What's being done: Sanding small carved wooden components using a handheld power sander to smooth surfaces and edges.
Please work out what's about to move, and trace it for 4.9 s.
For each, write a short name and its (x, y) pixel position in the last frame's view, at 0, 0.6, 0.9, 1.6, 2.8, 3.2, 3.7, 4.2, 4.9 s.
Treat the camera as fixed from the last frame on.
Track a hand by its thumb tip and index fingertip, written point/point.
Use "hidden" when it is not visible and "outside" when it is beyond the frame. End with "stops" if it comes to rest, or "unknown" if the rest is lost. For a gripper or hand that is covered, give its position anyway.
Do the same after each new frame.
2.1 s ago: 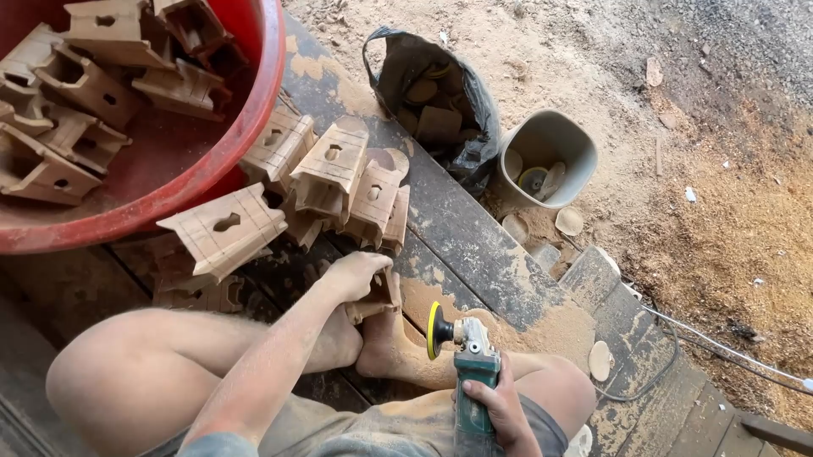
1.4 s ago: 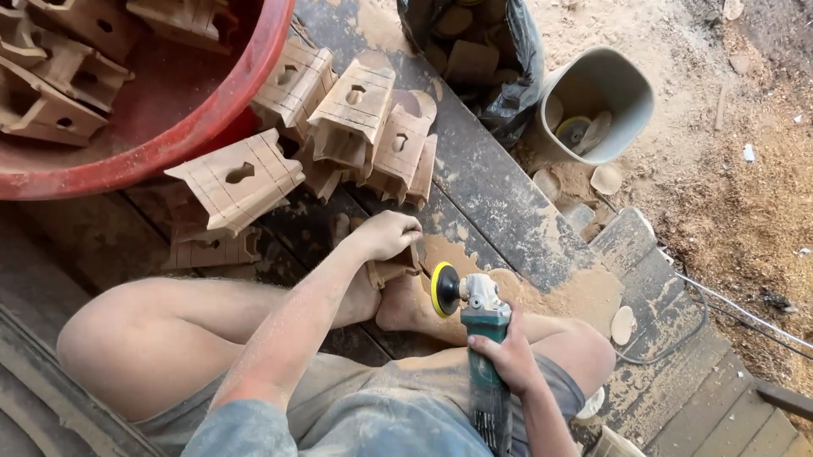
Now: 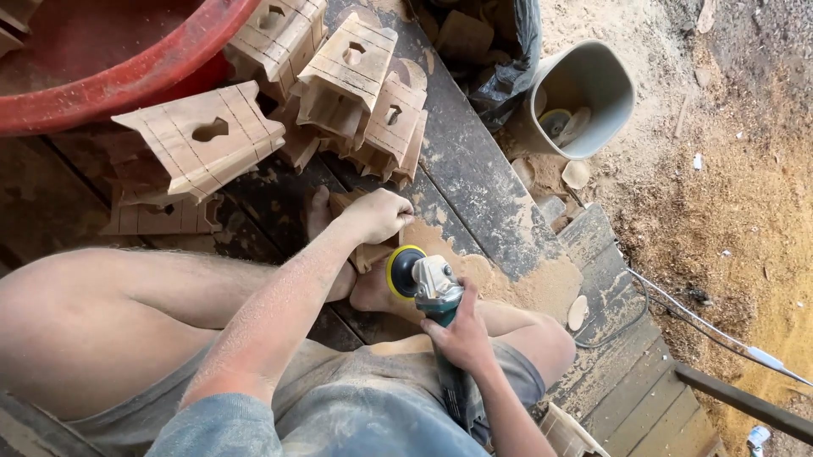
right hand: (422, 322)/(455, 281) (416, 323)/(450, 282) (422, 320)/(456, 280) (418, 321)/(453, 280) (423, 318)/(458, 281) (420, 319)/(455, 281) (427, 313)/(464, 278) (431, 317)/(469, 281) (438, 318)/(477, 283)

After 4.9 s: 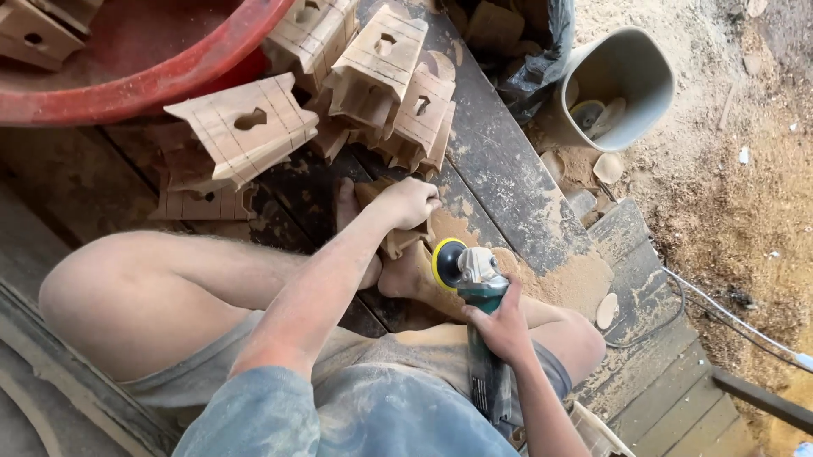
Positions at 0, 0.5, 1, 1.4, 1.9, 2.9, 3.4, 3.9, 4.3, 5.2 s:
teal power sander with yellow disc: (483, 302) (450, 307) (458, 312) (450, 308) (450, 307) (449, 304) (448, 304) (450, 303) stops
hollow carved wooden piece: (400, 226) (391, 215) stops
right hand: (462, 307)/(502, 274) (431, 321)/(464, 276) (439, 324)/(473, 283) (431, 323)/(463, 278) (433, 321)/(465, 280) stops

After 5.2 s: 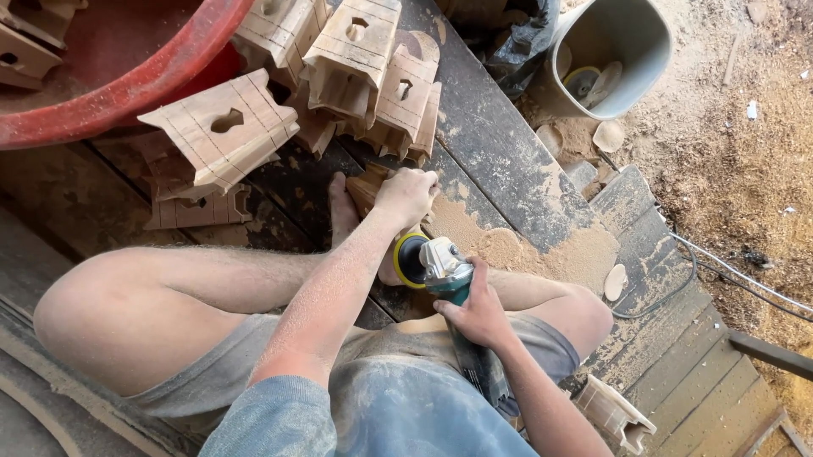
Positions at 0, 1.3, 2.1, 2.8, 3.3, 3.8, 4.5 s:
teal power sander with yellow disc: (452, 288) (484, 306) (479, 296) (468, 285) (466, 283) (476, 283) (468, 287)
hollow carved wooden piece: (386, 203) (390, 213) (393, 219) stops
left hand: (437, 187)/(431, 193) (368, 217)/(372, 180) (419, 197)/(409, 202) (421, 199)/(418, 203) (429, 198)/(424, 202) stops
right hand: (433, 305)/(465, 261) (461, 319)/(498, 278) (461, 310)/(489, 271) (447, 300)/(480, 257) (448, 298)/(481, 257) (454, 295)/(489, 257) (449, 301)/(483, 261)

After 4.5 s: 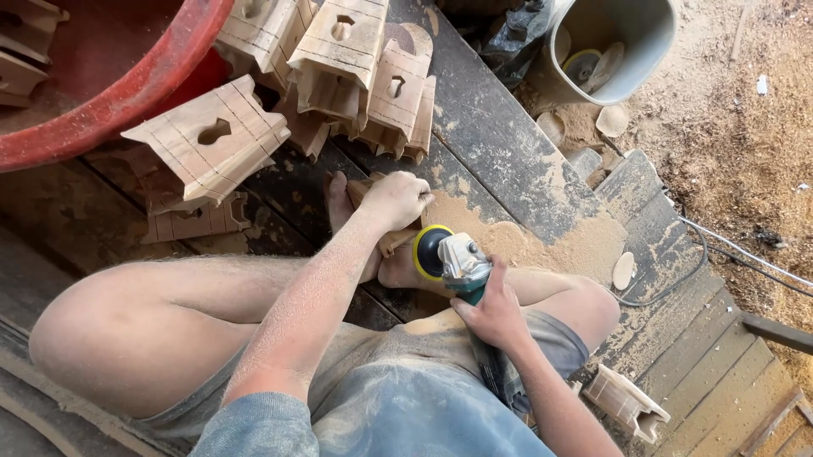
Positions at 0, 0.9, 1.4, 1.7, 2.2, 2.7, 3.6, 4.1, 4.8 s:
teal power sander with yellow disc: (473, 287) (482, 282) (468, 286) (477, 284) (478, 282) (475, 283) (484, 287) (459, 297) (468, 292)
right hand: (454, 302)/(486, 259) (461, 294)/(497, 255) (449, 300)/(482, 258) (457, 300)/(493, 259) (458, 296)/(494, 255) (454, 298)/(489, 257) (462, 297)/(500, 261) (440, 313)/(470, 266) (449, 309)/(481, 266)

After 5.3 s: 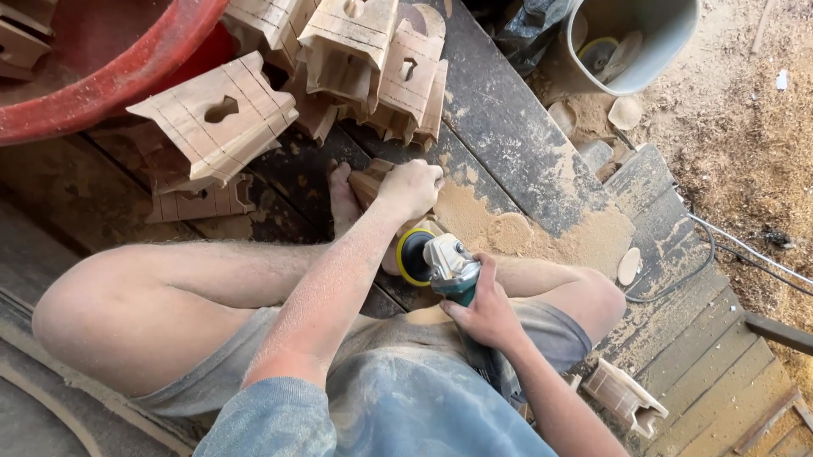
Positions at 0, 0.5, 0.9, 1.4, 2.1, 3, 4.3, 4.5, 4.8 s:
teal power sander with yellow disc: (460, 286) (456, 288) (460, 287) (457, 287) (490, 304) (482, 279) (468, 275) (470, 274) (483, 276)
left hand: (439, 179)/(432, 192) (440, 184)/(437, 191) (440, 184)/(435, 190) (439, 183)/(435, 186) (377, 179)/(378, 177) (427, 183)/(426, 189) (434, 185)/(430, 191) stops
right hand: (443, 304)/(473, 258) (439, 305)/(469, 261) (443, 304)/(474, 261) (440, 305)/(470, 261) (468, 314)/(507, 276) (459, 292)/(496, 250) (449, 288)/(484, 247) (450, 288)/(485, 249) (460, 288)/(498, 251)

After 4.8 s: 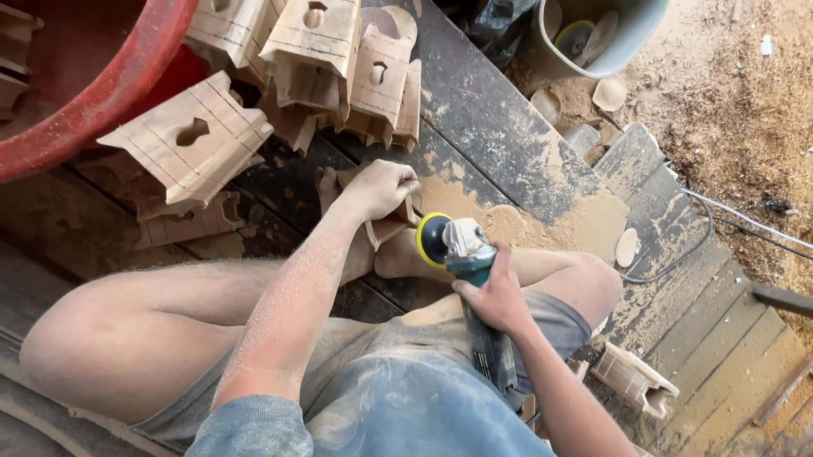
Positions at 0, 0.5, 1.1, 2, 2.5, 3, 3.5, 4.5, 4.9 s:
teal power sander with yellow disc: (474, 270) (464, 270) (470, 269) (469, 282) (452, 285) (470, 283) (452, 283) stops
left hand: (417, 185)/(415, 190) (421, 182)/(418, 188) (419, 182)/(418, 187) (418, 168)/(416, 177) (421, 170)/(417, 177) (419, 167)/(417, 174) (424, 168)/(421, 174) (424, 172)/(420, 181) (423, 173)/(419, 181)
right hand: (451, 285)/(488, 244) (446, 284)/(477, 241) (449, 282)/(485, 242) (450, 299)/(480, 252) (437, 306)/(463, 257) (450, 301)/(483, 256) (437, 303)/(465, 254) stops

